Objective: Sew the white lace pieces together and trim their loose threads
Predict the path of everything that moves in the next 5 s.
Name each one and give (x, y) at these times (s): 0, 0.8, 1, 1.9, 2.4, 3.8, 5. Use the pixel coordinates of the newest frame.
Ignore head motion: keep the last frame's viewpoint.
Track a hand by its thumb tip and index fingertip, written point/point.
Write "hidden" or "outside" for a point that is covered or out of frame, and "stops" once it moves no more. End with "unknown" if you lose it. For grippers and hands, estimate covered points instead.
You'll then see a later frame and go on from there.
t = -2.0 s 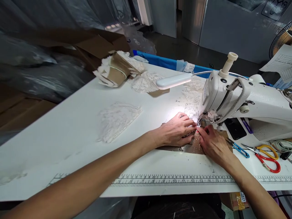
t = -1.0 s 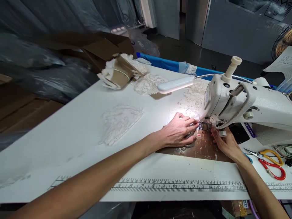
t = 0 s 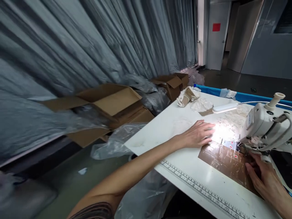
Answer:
white lace piece: (181, 127) (182, 125) (210, 143) (226, 176) (227, 171) (225, 171) (230, 159)
white lace piece: hidden hidden (181, 129) (181, 129) (180, 129) (194, 143) (194, 143)
left hand: (211, 139)/(214, 134) (189, 124)/(187, 124) (209, 142)/(209, 137) (214, 146)/(214, 145) (184, 123)/(182, 126) (196, 118)/(194, 118) (230, 167)/(232, 157)

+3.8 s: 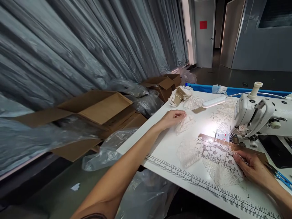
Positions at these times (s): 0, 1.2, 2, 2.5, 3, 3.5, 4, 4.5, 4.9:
white lace piece: (220, 162) (224, 150) (221, 143) (222, 139) (223, 140) (222, 140) (221, 138) stops
left hand: (188, 115)/(187, 116) (224, 158)/(225, 149) (228, 153)/(229, 154) (226, 151)/(224, 154) (227, 151)/(228, 154) (228, 151)/(230, 154) (226, 150)/(227, 149) (226, 151)/(224, 149) (226, 149)/(225, 146)
right hand: (231, 154)/(232, 163) (235, 151)/(232, 151) (229, 154)/(227, 155) (235, 149)/(228, 146) (232, 152)/(225, 145) (235, 160)/(225, 155) (234, 161)/(225, 155) (234, 160)/(225, 156) (232, 159)/(225, 153)

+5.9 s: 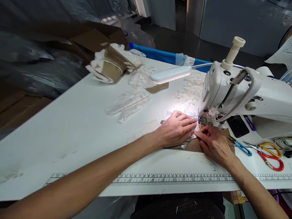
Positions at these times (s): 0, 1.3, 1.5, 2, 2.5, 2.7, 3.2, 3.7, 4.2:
left hand: (194, 130)/(198, 127) (194, 129)/(195, 128) (195, 129)/(194, 128) (195, 124)/(194, 123) (194, 121)/(194, 118) (195, 123)/(192, 125) (197, 123)/(194, 125) (198, 125)/(193, 126) (197, 130)/(194, 130)
right hand: (202, 139)/(194, 133) (202, 138)/(194, 132) (203, 138)/(195, 131) (202, 136)/(195, 127) (210, 129)/(205, 124) (209, 127)/(206, 126) (208, 127)/(206, 125) (209, 128)/(205, 124) (211, 128)/(206, 125)

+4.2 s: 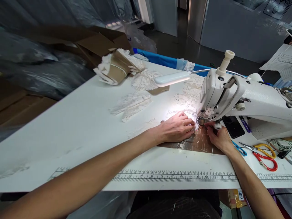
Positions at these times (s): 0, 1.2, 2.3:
white lace piece: (187, 120) (186, 119) (183, 113)
right hand: (208, 129)/(204, 126) (201, 135)/(195, 125) (209, 122)/(205, 129)

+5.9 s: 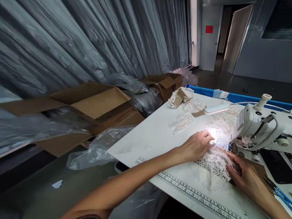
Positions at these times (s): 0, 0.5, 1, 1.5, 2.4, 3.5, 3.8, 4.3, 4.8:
white lace piece: (215, 165) (213, 166) (218, 168) (218, 163) (220, 161) (219, 162) (219, 161) (218, 165) (216, 164)
left hand: (211, 144)/(213, 142) (229, 133)/(228, 135) (226, 164)/(228, 164) (225, 160)/(225, 159) (226, 170)/(229, 157) (225, 166)/(229, 156) (224, 168)/(227, 158) (222, 156)/(225, 158) (227, 156)/(225, 159)
right hand: (226, 164)/(222, 154) (237, 159)/(232, 157) (229, 167)/(225, 166) (251, 217)/outside outside outside (239, 202)/(231, 197) (238, 161)/(231, 159) (232, 166)/(229, 159)

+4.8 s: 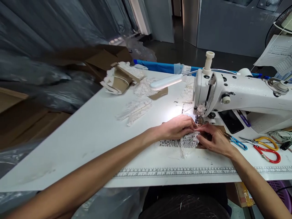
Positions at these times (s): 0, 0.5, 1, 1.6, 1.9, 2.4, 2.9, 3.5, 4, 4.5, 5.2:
white lace piece: (183, 140) (181, 140) (182, 132) (180, 130) (181, 129) (179, 130) (180, 130) (181, 128) (182, 128) (182, 128) (185, 127)
left hand: (193, 130)/(192, 133) (187, 129)/(183, 133) (191, 125)/(188, 119) (189, 135)/(188, 134) (188, 131)/(188, 133) (190, 135)/(190, 138) (190, 136)/(190, 138) (190, 137)/(191, 129) (191, 135)/(191, 130) (191, 137)/(191, 130) (192, 132)/(194, 127)
right hand: (197, 136)/(194, 131) (191, 139)/(195, 143) (198, 134)/(201, 135) (200, 140)/(192, 139) (200, 141)/(192, 140) (200, 135)/(192, 131) (199, 135)/(192, 129) (199, 140)/(191, 137) (200, 140)/(191, 137) (199, 140)/(191, 136) (199, 138)/(191, 132)

